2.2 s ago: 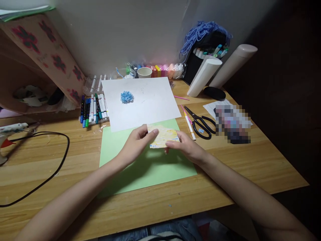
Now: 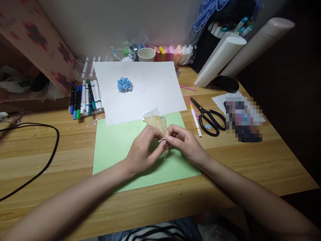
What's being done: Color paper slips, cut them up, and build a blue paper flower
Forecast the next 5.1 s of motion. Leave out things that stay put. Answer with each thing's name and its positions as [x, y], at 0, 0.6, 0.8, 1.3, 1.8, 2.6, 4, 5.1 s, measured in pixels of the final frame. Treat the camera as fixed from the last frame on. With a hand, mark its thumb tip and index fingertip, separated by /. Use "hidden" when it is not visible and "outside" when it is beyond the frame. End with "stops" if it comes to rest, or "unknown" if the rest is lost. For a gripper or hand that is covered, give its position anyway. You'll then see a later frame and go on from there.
left hand: [164, 142]/[165, 140] [162, 142]/[165, 143] [163, 142]/[164, 144] [163, 143]/[162, 147] [164, 142]/[163, 146] [164, 141]/[164, 144] [163, 137]/[160, 138] [166, 141]/[166, 139]

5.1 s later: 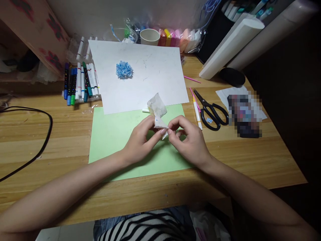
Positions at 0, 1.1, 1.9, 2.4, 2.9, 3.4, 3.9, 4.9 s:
yellow-colored paper slip: [159, 114] [162, 116] [164, 121] [164, 120] [166, 119] [171, 141] [179, 128] [178, 132]
left hand: [166, 132]/[166, 129] [165, 129]/[165, 130] [169, 127]/[167, 131] [170, 130]/[169, 135] [173, 130]/[173, 134] [173, 118]/[166, 127] [189, 123]/[178, 125] [182, 123]/[178, 128]
right hand: [168, 131]/[170, 132] [169, 129]/[171, 132] [172, 127]/[171, 130] [172, 135]/[172, 128] [175, 134]/[176, 130] [176, 131]/[174, 127] [184, 122]/[186, 126] [179, 125]/[182, 129]

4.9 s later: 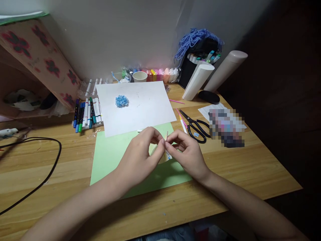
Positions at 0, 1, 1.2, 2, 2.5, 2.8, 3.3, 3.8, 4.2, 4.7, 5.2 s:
yellow-colored paper slip: [163, 149] [165, 151] [166, 150] [162, 151] [163, 149] [164, 150] [163, 147] [165, 144] [166, 140] [168, 135] [168, 135]
left hand: [164, 141]/[163, 145] [165, 141]/[164, 144] [165, 140]/[164, 144] [160, 137]/[158, 144] [163, 135]/[160, 143] [165, 136]/[162, 143] [162, 133]/[159, 141] [161, 133]/[158, 140] [167, 146]/[162, 150] [162, 139]/[160, 145] [162, 139]/[160, 145]
right hand: [164, 143]/[167, 145] [166, 140]/[169, 143] [167, 139]/[169, 142] [164, 143]/[166, 145] [167, 136]/[169, 142] [163, 141]/[167, 145] [166, 138]/[168, 142] [169, 136]/[172, 141] [168, 141]/[169, 143] [170, 135]/[172, 138] [164, 138]/[165, 140]

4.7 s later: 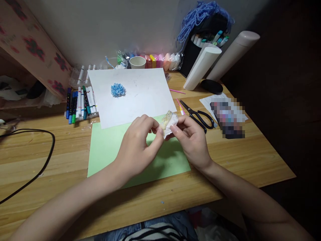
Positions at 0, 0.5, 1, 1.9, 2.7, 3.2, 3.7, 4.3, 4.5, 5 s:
left hand: [162, 130]/[159, 136] [161, 130]/[159, 136] [161, 130]/[158, 136] [158, 130]/[157, 137] [160, 133]/[159, 137] [162, 131]/[159, 136] [163, 136]/[161, 142] [165, 133]/[162, 142] [165, 132]/[162, 142] [168, 134]/[164, 139]
right hand: [170, 125]/[172, 128] [163, 129]/[164, 131] [166, 129]/[167, 132] [166, 133]/[166, 137] [165, 133]/[166, 136] [167, 131]/[168, 134] [168, 131]/[167, 132] [166, 132]/[166, 136] [168, 132]/[169, 137] [169, 130]/[169, 136]

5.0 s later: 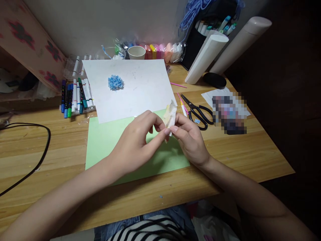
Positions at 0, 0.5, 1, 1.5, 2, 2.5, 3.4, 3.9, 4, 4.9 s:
yellow-colored paper slip: [170, 118] [170, 123] [171, 122] [172, 123] [171, 122] [172, 123] [166, 122] [162, 130] [165, 132] [164, 117]
left hand: [169, 130]/[164, 135] [161, 122]/[157, 127] [165, 131]/[161, 130] [162, 132]/[163, 135] [156, 124]/[157, 128] [162, 127]/[161, 129] [153, 117]/[152, 120] [161, 124]/[157, 130] [163, 127]/[159, 132] [141, 103]/[139, 110]
right hand: [169, 125]/[170, 131] [172, 127]/[164, 125] [170, 126]/[167, 128] [167, 128]/[170, 133] [168, 129]/[169, 132] [167, 130]/[168, 133] [168, 130]/[168, 132] [162, 135]/[160, 138] [166, 128]/[161, 135] [181, 124]/[175, 135]

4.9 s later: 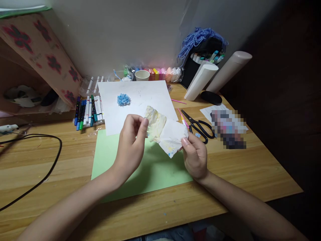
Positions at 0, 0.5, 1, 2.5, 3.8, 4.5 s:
yellow-colored paper slip: [167, 132] [171, 137] [171, 139] [167, 146] [160, 142] [162, 136]
left hand: [147, 120]/[146, 126] [171, 146]/[160, 133] [155, 132]/[149, 124] [165, 125]/[166, 138] [144, 114]/[137, 129] [133, 107]/[126, 122]
right hand: [182, 138]/[177, 148] [183, 135]/[171, 136] [183, 140]/[171, 137] [178, 144]/[168, 143] [177, 147]/[166, 148] [193, 135]/[186, 131]

